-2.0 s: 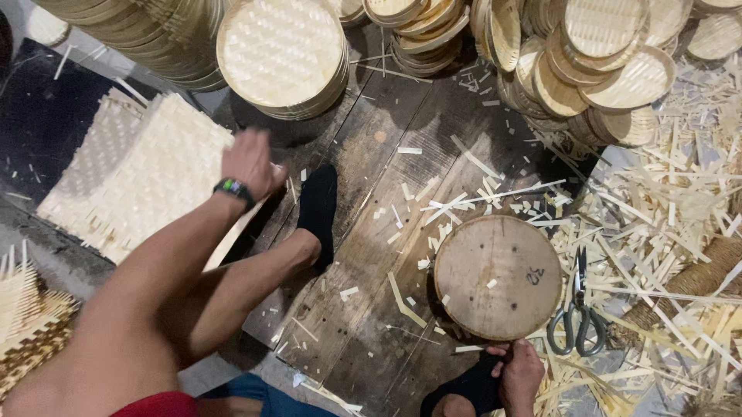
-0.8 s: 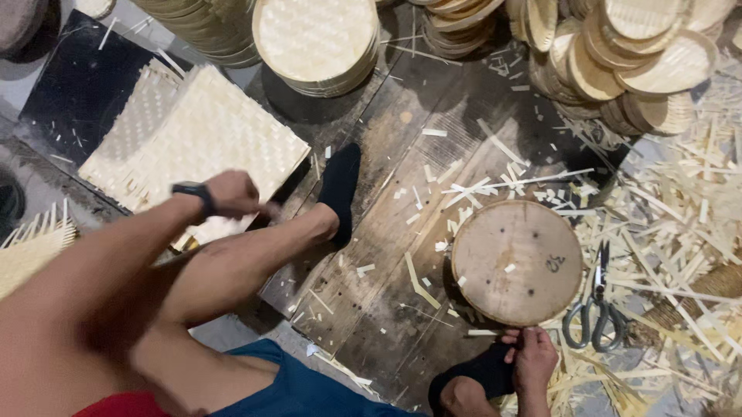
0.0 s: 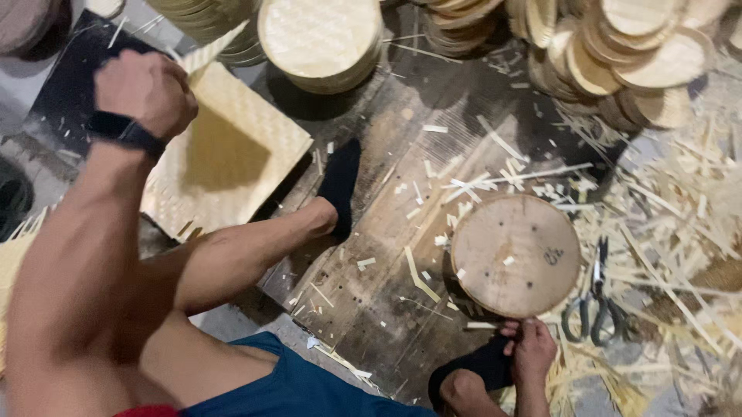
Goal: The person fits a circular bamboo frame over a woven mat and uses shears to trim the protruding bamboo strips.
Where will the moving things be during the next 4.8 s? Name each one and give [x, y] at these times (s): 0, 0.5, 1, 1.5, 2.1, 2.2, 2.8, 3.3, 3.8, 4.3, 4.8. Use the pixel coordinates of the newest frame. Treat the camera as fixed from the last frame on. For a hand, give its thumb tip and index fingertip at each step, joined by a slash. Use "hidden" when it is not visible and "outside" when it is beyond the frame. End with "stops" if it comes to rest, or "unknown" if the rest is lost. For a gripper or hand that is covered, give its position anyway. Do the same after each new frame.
square woven bamboo mat: [206, 56] [493, 265] [503, 261] [478, 239] [485, 224] [488, 224] [476, 229] stops
thin bamboo hoop: hidden hidden hidden hidden hidden hidden outside outside [573, 385] [551, 289] [546, 249]
left hand: [190, 98]/[189, 88] [459, 324]/[482, 312] [453, 232]/[442, 226] [433, 221]/[418, 204] [466, 286]/[497, 272] [465, 288]/[497, 270] [545, 306]/[563, 272] [668, 304]/[629, 352] [570, 244]/[538, 281] [514, 186]/[509, 212] [472, 171]/[475, 196]
right hand: [529, 319]/[519, 320] [564, 320]/[549, 313] [546, 313]/[549, 313] [531, 289]/[536, 290] outside outside outside [675, 381]/[702, 381] [574, 298]/[594, 297] [698, 307]/[653, 315] [671, 296]/[629, 307]

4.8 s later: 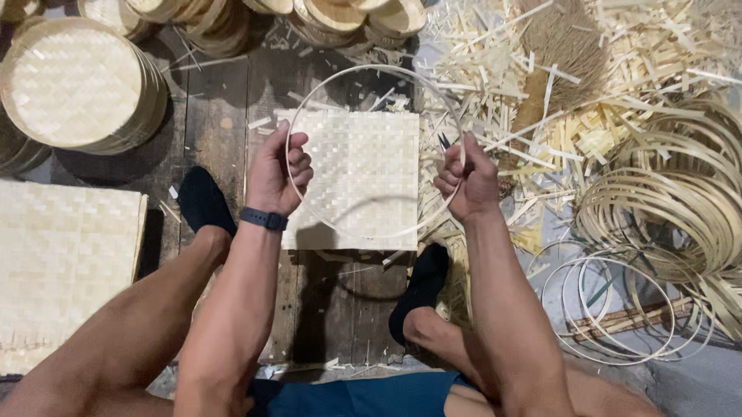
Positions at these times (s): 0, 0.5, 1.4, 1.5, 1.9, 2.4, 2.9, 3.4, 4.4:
square woven bamboo mat: [351, 180] [351, 180] [351, 180] [351, 180] [351, 180] [351, 180] [364, 175] [358, 194] [355, 172]
thin bamboo hoop: [376, 152] [354, 166] [350, 176] [351, 174] [350, 179] [349, 181] [361, 184] [358, 193] [355, 173]
left hand: [281, 123]/[296, 142] [279, 151]/[282, 147] [292, 177]/[286, 171] [292, 178]/[286, 171] [292, 181]/[285, 174] [303, 162]/[296, 155] [351, 120]/[352, 117] [356, 119]/[345, 135] [268, 166]/[264, 177]
right hand: [472, 133]/[456, 159] [418, 165]/[423, 157] [407, 171]/[411, 166] [407, 171]/[412, 165] [406, 174]/[413, 170] [374, 197]/[386, 172] [326, 231]/[327, 195] [375, 126]/[379, 144] [486, 147]/[497, 153]

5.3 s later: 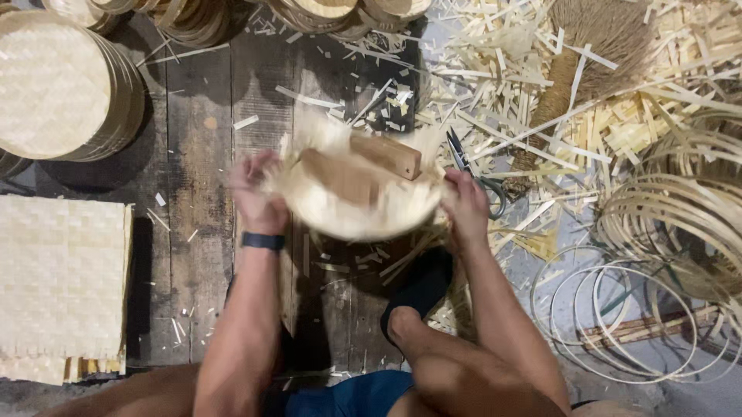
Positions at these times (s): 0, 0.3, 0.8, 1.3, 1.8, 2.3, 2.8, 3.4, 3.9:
square woven bamboo mat: [357, 185] [363, 193] [361, 195] [371, 198] [371, 199] [374, 191] [369, 194] stops
thin bamboo hoop: [357, 185] [362, 193] [361, 197] [372, 204] [368, 200] [369, 188] [365, 191] [369, 196] [369, 196]
round wooden mold: [357, 171] [362, 191] [361, 195] [372, 203] [370, 200] [373, 189] [368, 191] stops
dark metal shears: [470, 174] [470, 174] [470, 174] [470, 174] [477, 194] [505, 254] [491, 197] [442, 215] [438, 198]
left hand: [240, 166]/[258, 168] [300, 164]/[300, 173] [345, 211]/[312, 178] [352, 214]/[338, 172] [397, 223]/[391, 180] [390, 219]/[396, 180] [388, 222]/[394, 180] [394, 224]/[395, 181] [395, 226]/[396, 183]
right hand: [465, 178]/[445, 179] [434, 195]/[426, 210] [377, 190]/[367, 154] [410, 196]/[411, 176] [478, 227]/[489, 217] [511, 255]/[513, 253] [480, 198]/[487, 212] [443, 232]/[463, 222] [446, 210]/[463, 200]

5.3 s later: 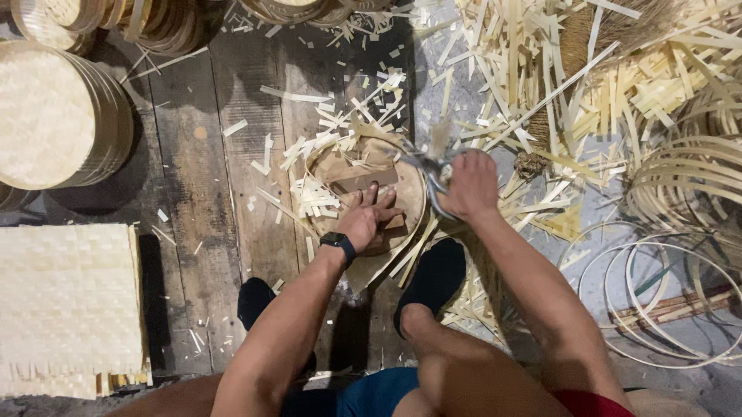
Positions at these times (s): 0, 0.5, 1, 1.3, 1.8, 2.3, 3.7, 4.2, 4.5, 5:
dark metal shears: [427, 170] [432, 167] [428, 170] [448, 180] [443, 170] [440, 169] [436, 171] [433, 166] [444, 175] [443, 174]
left hand: [380, 232]/[403, 208] [379, 243]/[396, 228] [408, 186]/[366, 179] [407, 202]/[373, 180] [409, 220]/[389, 187] [397, 220]/[387, 173] [377, 240]/[398, 210] [382, 235]/[390, 229] [370, 244]/[375, 241] [395, 230]/[369, 194]

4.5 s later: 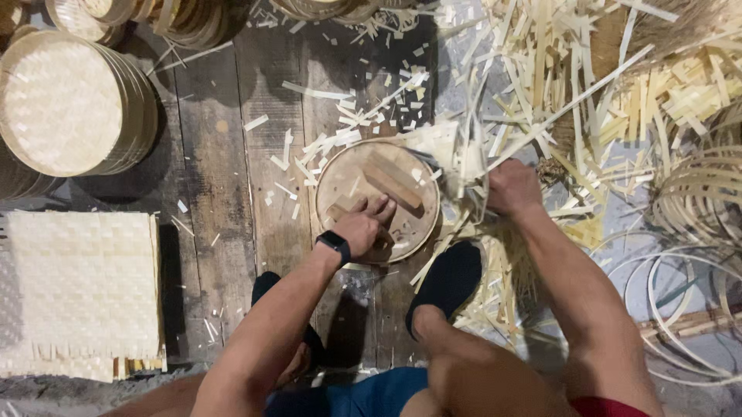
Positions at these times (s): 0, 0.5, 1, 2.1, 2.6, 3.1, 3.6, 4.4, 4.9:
square woven bamboo mat: [378, 199] [377, 202] [374, 204] [376, 206] [376, 206] [381, 213] [377, 210] [377, 190] [362, 180]
thin bamboo hoop: [378, 202] [377, 202] [374, 204] [376, 206] [376, 206] [381, 213] [377, 210] [377, 190] [362, 180]
round wooden mold: [378, 202] [377, 202] [374, 204] [376, 206] [376, 206] [381, 213] [377, 210] [377, 191] [361, 180]
dark metal shears: [458, 176] [457, 175] [455, 179] [542, 135] [500, 165] stops
left hand: [381, 243]/[387, 241] [407, 230]/[382, 193] [415, 222]/[380, 180] [405, 211]/[384, 177] [402, 124]/[398, 116] [402, 152]/[393, 149] [357, 143]/[352, 146] [332, 219]/[338, 219] [325, 220]/[326, 214]
right hand: [470, 181]/[484, 178] [471, 185]/[480, 174] [468, 180]/[476, 185] [520, 129]/[526, 140] [453, 205]/[459, 197] [428, 208]/[433, 208] [429, 214]/[437, 215] [422, 224]/[421, 229] [417, 214]/[420, 220]

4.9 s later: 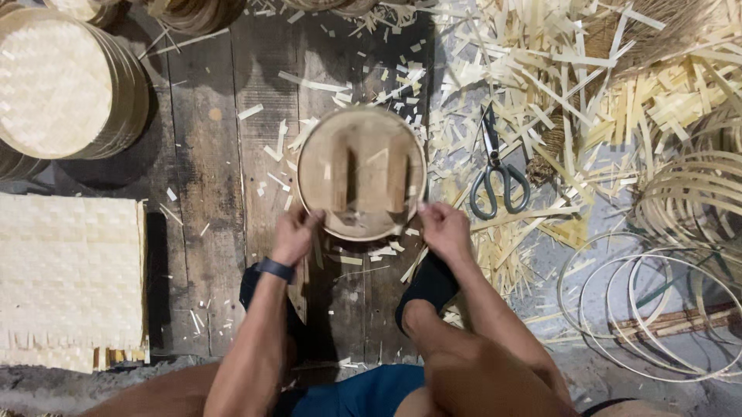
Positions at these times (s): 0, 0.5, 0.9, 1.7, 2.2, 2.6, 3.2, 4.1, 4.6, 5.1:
square woven bamboo mat: [362, 174] [416, 159] [305, 137] [372, 175] [374, 156] [119, 106] [11, 80] [17, 92] stops
thin bamboo hoop: [362, 174] [416, 159] [305, 137] [372, 175] [374, 156] [119, 106] [11, 80] [17, 92] stops
round wooden mold: [362, 174] [422, 180] [449, 209] hidden hidden [329, 180] stops
square woven bamboo mat: [70, 273] [70, 273] [70, 273] [70, 273] [70, 273] [70, 273] [70, 273] [66, 261] [91, 265] [230, 197]
left hand: [323, 213]/[324, 207] [371, 180]/[373, 157] [227, 119]/[244, 138] [322, 120]/[324, 116] [375, 238]/[387, 211] [158, 197]/[162, 174] [115, 150]/[96, 121] [143, 251]/[125, 246] [119, 255]/[114, 248] [278, 249]/[282, 231]
right hand: [416, 210]/[418, 216] [416, 203]/[408, 193] [480, 233]/[464, 200] [426, 230]/[419, 236] [432, 234]/[427, 229] [431, 230]/[429, 226] [435, 223]/[438, 222] [426, 204]/[423, 209] [390, 228]/[385, 231] [424, 203]/[410, 204]

